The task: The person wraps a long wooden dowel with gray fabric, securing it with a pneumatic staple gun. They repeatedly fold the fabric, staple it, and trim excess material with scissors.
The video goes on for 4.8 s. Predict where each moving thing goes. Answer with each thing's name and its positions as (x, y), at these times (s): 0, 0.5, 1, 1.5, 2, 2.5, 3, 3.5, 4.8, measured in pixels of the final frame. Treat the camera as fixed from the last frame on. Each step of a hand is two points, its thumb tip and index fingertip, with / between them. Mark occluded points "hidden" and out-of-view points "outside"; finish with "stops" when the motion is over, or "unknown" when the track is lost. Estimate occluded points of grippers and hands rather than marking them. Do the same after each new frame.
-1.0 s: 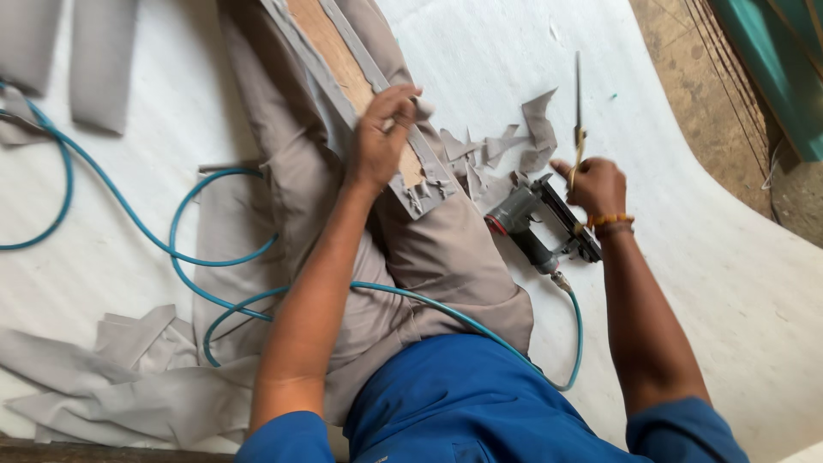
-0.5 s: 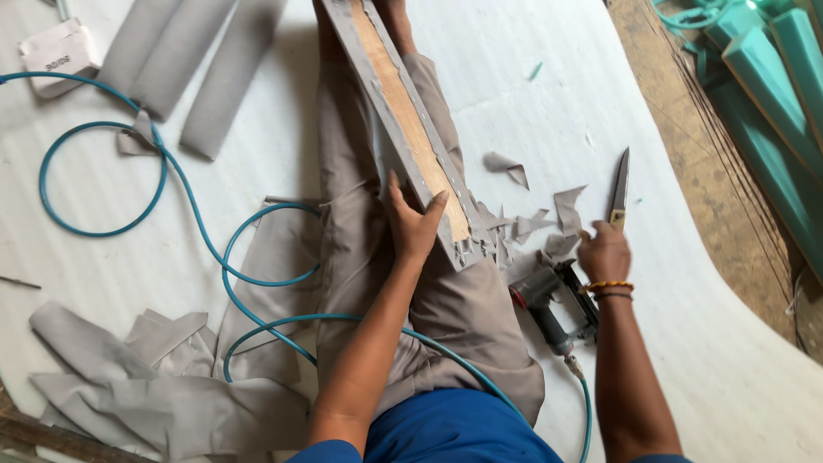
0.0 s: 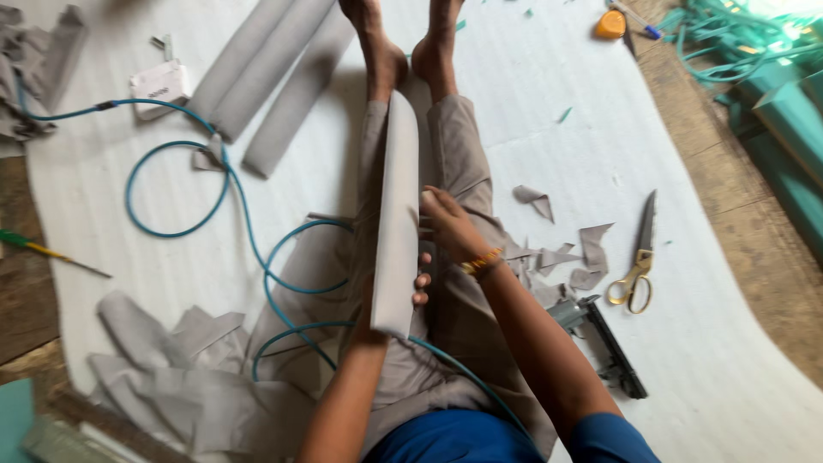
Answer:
gray fabric-wrapped wooden slat: (397, 215) (380, 211) (390, 227) (467, 204) (367, 195) (558, 194) (581, 207) (510, 191) (409, 115)
blue air hose: (270, 293) (270, 293) (270, 293) (270, 293) (270, 293) (249, 277) (228, 298) (191, 273) (269, 202)
left hand: (382, 263)/(411, 246) (351, 311)/(389, 280) (356, 326)/(406, 304) (400, 365)/(401, 314) (418, 352)/(389, 302) (342, 288)/(300, 265) (299, 315)/(280, 294) (337, 446)/(328, 394) (407, 238)/(400, 219)
right hand: (431, 198)/(430, 190) (386, 200)/(395, 183) (413, 167)/(406, 174) (520, 140)/(464, 147) (376, 299)/(392, 226) (564, 349)/(577, 250) (584, 371)/(596, 249) (531, 285)/(526, 176) (411, 184)/(436, 168)

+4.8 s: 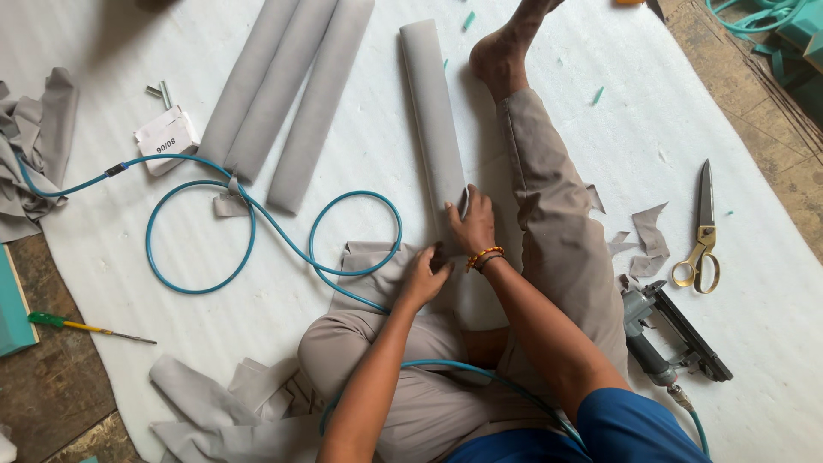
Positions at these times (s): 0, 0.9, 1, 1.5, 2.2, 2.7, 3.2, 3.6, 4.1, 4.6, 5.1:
gray fabric-wrapped wooden slat: (435, 129) (458, 108) (459, 109) (376, 103) (389, 82) (418, 76) (446, 93) (451, 94) (480, 131) (446, 153) (429, 201)
left hand: (450, 263)/(439, 242) (472, 195)/(469, 183) (476, 190)/(473, 180) (330, 185)/(335, 175) (350, 174)/(360, 165) (401, 161)/(385, 156) (453, 171)/(427, 163) (467, 173)/(437, 162) (519, 223)/(500, 191) (442, 244)/(410, 203) (397, 305)/(390, 269)
right hand: (448, 205)/(472, 183) (541, 175)/(504, 177) (548, 176)/(511, 176) (513, 188)/(492, 191) (495, 194)/(485, 195) (495, 197)/(485, 197) (494, 194)/(483, 193) (492, 195)/(481, 194) (506, 205)/(505, 173) (467, 254)/(465, 226) (451, 221)/(414, 202)

